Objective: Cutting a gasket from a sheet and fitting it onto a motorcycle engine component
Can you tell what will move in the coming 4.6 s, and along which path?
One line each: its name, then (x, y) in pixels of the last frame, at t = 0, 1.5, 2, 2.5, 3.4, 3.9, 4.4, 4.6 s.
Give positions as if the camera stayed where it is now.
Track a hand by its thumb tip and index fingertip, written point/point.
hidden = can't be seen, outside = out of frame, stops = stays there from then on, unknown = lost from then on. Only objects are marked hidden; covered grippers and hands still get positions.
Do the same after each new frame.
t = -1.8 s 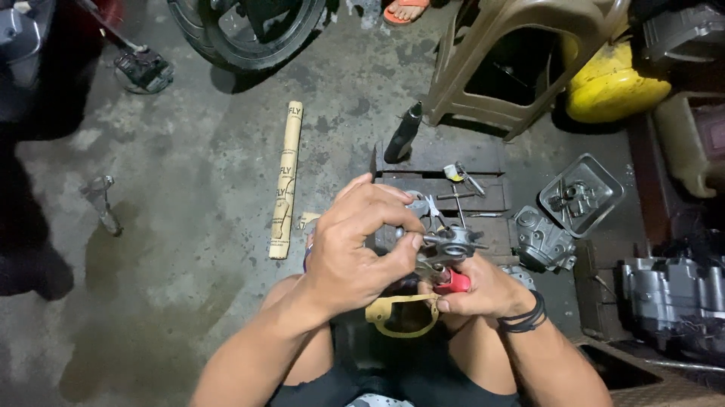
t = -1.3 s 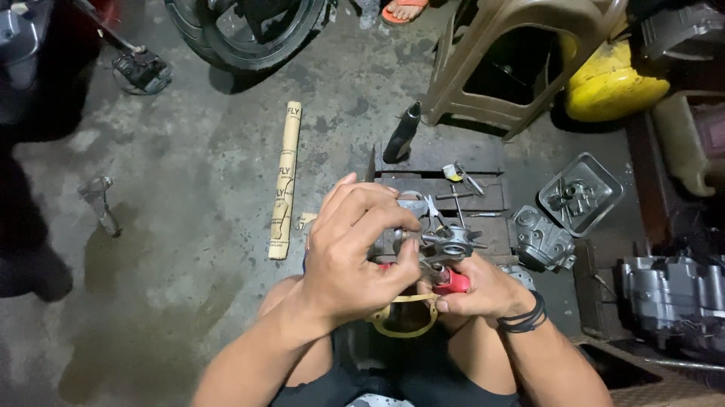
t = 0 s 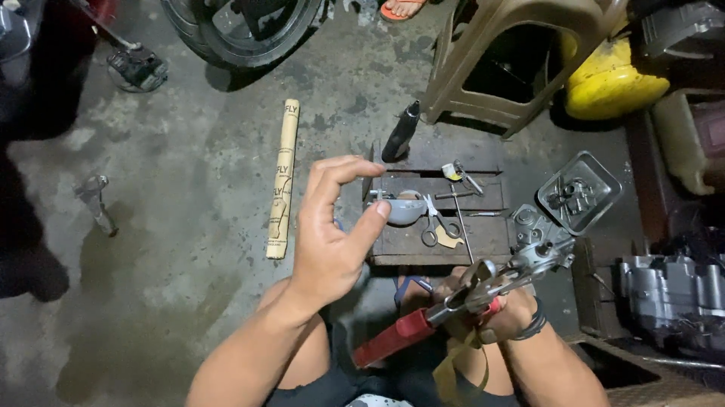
red-handled revolving hole punch pliers: (467, 298) (417, 210) (402, 200) (397, 196) (404, 196) (427, 191) (460, 199) (463, 204)
tan D-shaped paper gasket: (461, 369) (376, 229) (356, 224) (346, 220) (352, 213) (364, 211) (394, 194) (382, 198)
left hand: (382, 200)/(379, 174) (363, 206)/(356, 183) (338, 196)/(334, 174) (317, 187)/(308, 166) (312, 188)/(312, 169) (332, 196)/(329, 167) (412, 230)/(365, 163) (406, 226)/(359, 157)
right hand: (458, 315)/(449, 297) (404, 251)/(404, 222) (385, 249)/(391, 219) (382, 246)/(389, 209) (400, 240)/(395, 213) (399, 224)/(411, 210) (419, 223)/(422, 219) (424, 228)/(420, 223)

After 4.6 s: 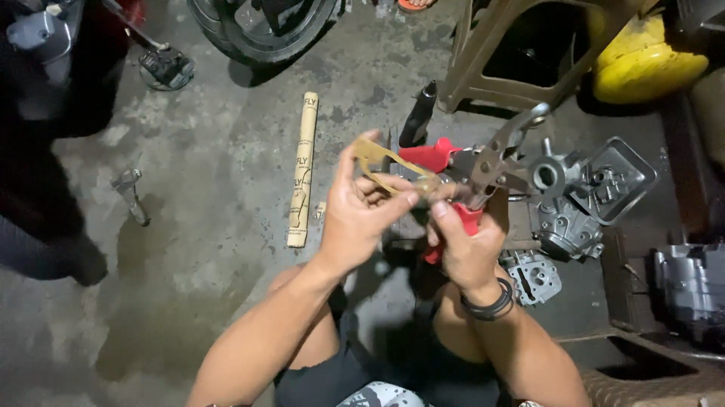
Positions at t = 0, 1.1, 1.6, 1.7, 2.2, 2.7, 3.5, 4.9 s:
red-handled revolving hole punch pliers: (476, 176) (609, 176) (604, 194) (606, 195) (585, 189) (502, 158) (495, 164) (495, 164)
tan D-shaped paper gasket: (394, 171) (320, 167) (368, 186) (377, 176) (398, 145) (402, 143) (414, 151) (465, 181)
left hand: (418, 198)/(371, 132) (345, 191)/(321, 158) (393, 216)/(365, 175) (401, 208)/(374, 164) (406, 162)/(397, 139) (383, 136)/(402, 145) (398, 141)/(417, 147) (411, 226)/(409, 186)
right hand: (437, 202)/(434, 199) (587, 207)/(616, 146) (595, 218)/(624, 162) (596, 218)/(628, 161) (614, 160)/(621, 140) (489, 168)/(513, 162) (451, 153)/(447, 149) (493, 190)/(491, 185)

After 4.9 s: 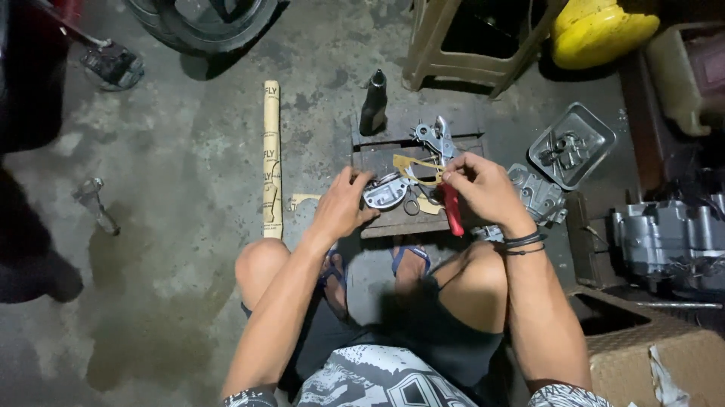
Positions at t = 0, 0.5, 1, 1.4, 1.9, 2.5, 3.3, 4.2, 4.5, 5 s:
tan D-shaped paper gasket: (419, 171) (392, 164) (392, 177) (391, 188) (384, 190) (384, 191) (381, 160) (376, 149) (380, 141) (400, 151)
small gray metal engine cover: (385, 192) (399, 191) (389, 190) (389, 188) (382, 189) (380, 192) (379, 164) (379, 164) (379, 164) (380, 170)
left hand: (376, 216)/(370, 177) (414, 193)/(401, 173) (377, 182)/(368, 178) (375, 193)/(365, 188) (370, 196)/(358, 194) (369, 212)/(356, 205) (373, 191)/(344, 170) (369, 164)/(372, 161) (383, 168)/(387, 162) (387, 181)/(356, 156)
right hand: (447, 177)/(446, 172) (418, 178)/(416, 171) (434, 167)/(436, 159) (423, 173)/(420, 166) (414, 183)/(410, 174) (414, 184)/(410, 177) (406, 184)/(404, 176) (407, 148)/(411, 145) (400, 162)/(400, 160) (431, 147)/(428, 141)

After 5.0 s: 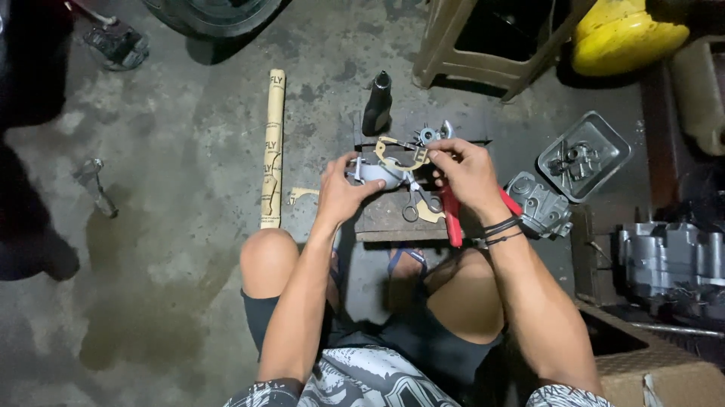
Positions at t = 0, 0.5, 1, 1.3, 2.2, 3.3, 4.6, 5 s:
tan D-shaped paper gasket: (401, 156) (391, 190) (386, 196) stops
small gray metal engine cover: (378, 175) (388, 191) stops
left hand: (385, 187)/(355, 157) (380, 213)/(366, 174) (368, 198)/(360, 180) (365, 194)/(360, 181) (367, 193)/(360, 182) (385, 216)/(364, 181) (382, 212)/(364, 182) (370, 194)/(363, 182)
right hand: (434, 155)/(431, 148) (419, 187)/(417, 180) (413, 193)/(413, 187) (413, 191)/(413, 186) (413, 190)/(415, 187) (416, 189)/(417, 185) (419, 192)/(423, 186) (413, 188)/(420, 185)

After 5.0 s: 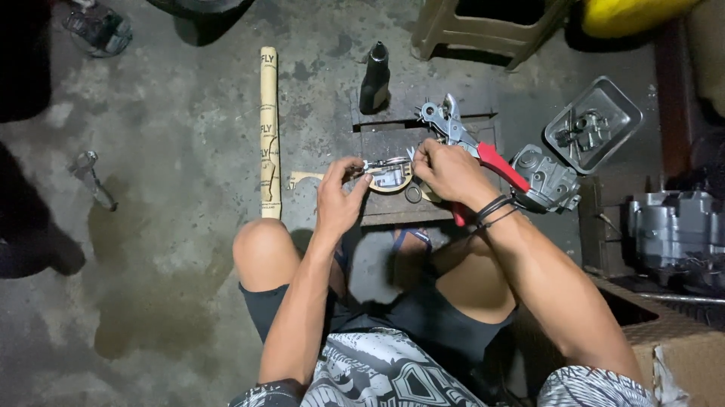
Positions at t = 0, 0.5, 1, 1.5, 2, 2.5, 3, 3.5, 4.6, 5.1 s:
left hand: (369, 176)/(361, 163) (366, 173)/(360, 163) (365, 174)/(358, 163) (372, 180)/(358, 164) (377, 185)/(358, 162) (375, 185)/(358, 163) (364, 181)/(356, 164) (366, 182)/(377, 168) (365, 184)/(380, 171) (393, 189)/(383, 172)
right hand: (414, 168)/(421, 163) (415, 165)/(421, 159) (406, 180)/(405, 169) (403, 181)/(408, 175) (403, 184)/(408, 176) (395, 188)/(403, 174) (391, 187)/(401, 175) (395, 188)/(405, 174) (417, 193)/(403, 174) (418, 197)/(405, 176)

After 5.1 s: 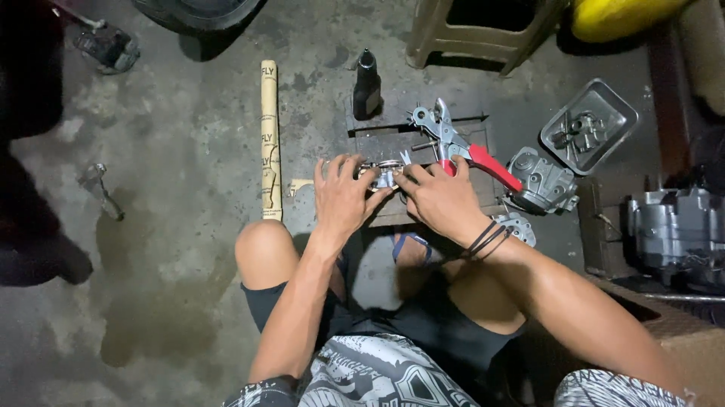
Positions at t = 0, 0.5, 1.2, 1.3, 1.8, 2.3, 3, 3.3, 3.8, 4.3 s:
small gray metal engine cover: (383, 175) (385, 173) (379, 174) (378, 175) (377, 182) stops
left hand: (386, 191)/(376, 175) (387, 191)/(388, 175) (383, 192)/(385, 174) (384, 192)/(385, 174) (383, 199)/(383, 181) (373, 197)/(364, 172) (351, 185)/(345, 170) (351, 186)/(343, 170) (350, 186)/(343, 170) (366, 191)/(351, 175)
right hand: (411, 198)/(398, 178) (420, 184)/(412, 174) (396, 171)/(400, 170) (398, 170)/(399, 168) (401, 176)/(402, 172) (400, 180)/(406, 171) stops

